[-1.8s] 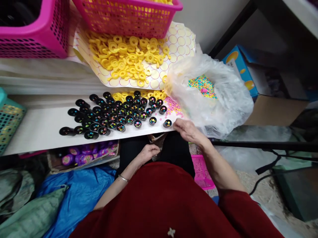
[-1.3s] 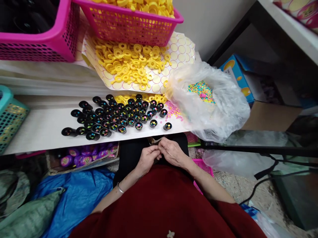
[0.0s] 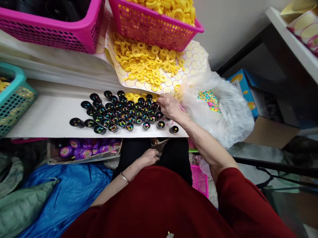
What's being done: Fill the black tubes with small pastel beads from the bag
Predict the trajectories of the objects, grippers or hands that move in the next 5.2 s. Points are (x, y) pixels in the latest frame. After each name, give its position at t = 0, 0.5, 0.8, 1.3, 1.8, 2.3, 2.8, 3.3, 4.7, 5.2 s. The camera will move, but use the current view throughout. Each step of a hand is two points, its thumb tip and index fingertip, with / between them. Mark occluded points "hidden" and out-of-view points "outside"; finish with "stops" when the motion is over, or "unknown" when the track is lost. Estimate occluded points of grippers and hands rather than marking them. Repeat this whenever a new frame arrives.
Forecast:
right hand: (159, 102)/(157, 107) (158, 104)/(155, 106) (157, 105)/(154, 106) (158, 103)/(154, 105) (157, 103)/(153, 106) (155, 101)/(155, 105) (155, 102)/(155, 106) (157, 104)/(153, 106) (154, 102)/(152, 102) (181, 106)/(180, 109)

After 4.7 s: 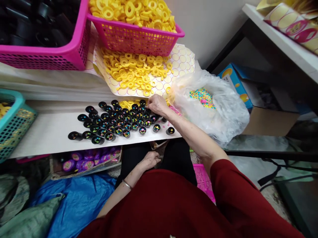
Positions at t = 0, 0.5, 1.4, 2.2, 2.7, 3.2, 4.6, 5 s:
left hand: (159, 160)/(159, 162) (159, 160)/(159, 161) (159, 159)/(158, 162) (154, 150)/(155, 153) (142, 144)/(143, 144) (128, 143)/(127, 142) (125, 141)/(122, 140) (124, 140)/(121, 140)
right hand: (148, 107)/(147, 107) (173, 107)/(174, 110) (172, 120)/(170, 122) (176, 123)/(174, 125) (174, 123)/(173, 125) (175, 123)/(173, 125) (150, 112)/(149, 114) (176, 121)/(175, 123)

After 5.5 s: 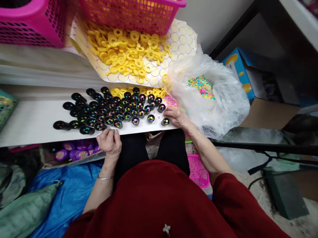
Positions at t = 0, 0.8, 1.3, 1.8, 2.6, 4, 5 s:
left hand: (117, 130)/(114, 130) (144, 144)/(148, 142) (117, 126)/(115, 127) (117, 121)/(117, 122) (118, 122)/(119, 122) (116, 121)/(118, 122) (153, 136)/(153, 139)
right hand: (165, 115)/(163, 119) (145, 144)/(146, 143) (146, 147)/(146, 149) (158, 143)/(158, 146) (164, 125)/(167, 117) (173, 120)/(171, 119) (151, 133)/(153, 137)

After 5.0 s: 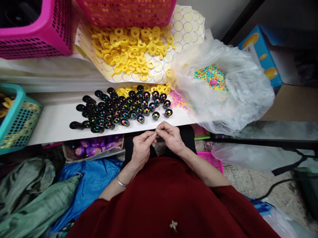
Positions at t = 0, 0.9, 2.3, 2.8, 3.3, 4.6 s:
left hand: (157, 133)/(158, 136) (145, 128)/(147, 134) (155, 143)/(156, 145) (155, 142)/(155, 144) (160, 142)/(159, 145) (160, 134)/(161, 135)
right hand: (155, 130)/(158, 134) (146, 130)/(146, 135) (134, 113)/(134, 114) (174, 100)/(174, 103) (179, 104)/(175, 107) (161, 133)/(156, 134)

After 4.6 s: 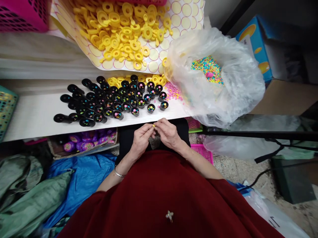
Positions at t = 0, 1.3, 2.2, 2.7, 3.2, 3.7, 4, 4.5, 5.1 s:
left hand: (155, 128)/(156, 128) (155, 138)/(156, 138) (155, 136)/(155, 137) (155, 136)/(155, 137) (156, 136)/(155, 138) (152, 123)/(157, 127) (151, 124)/(155, 124) (153, 131)/(155, 131) (156, 138)/(157, 139)
right hand: (156, 127)/(151, 128) (134, 100)/(135, 102) (173, 94)/(169, 96) (172, 93)/(167, 93) (172, 90)/(170, 91) (153, 125)/(150, 126) (151, 121)/(149, 125) (138, 90)/(139, 95) (134, 84)/(133, 85)

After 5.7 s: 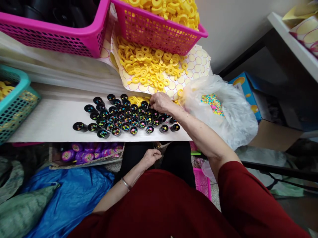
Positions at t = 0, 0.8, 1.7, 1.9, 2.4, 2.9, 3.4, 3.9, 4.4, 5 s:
right hand: (153, 107)/(150, 106) (183, 108)/(177, 108) (180, 115)/(178, 117) (179, 116)/(178, 119) (181, 112)/(178, 114) (156, 100)/(153, 101) (154, 99)/(153, 100) (154, 99)/(152, 100) (189, 123)/(186, 124) (191, 123)/(187, 124)

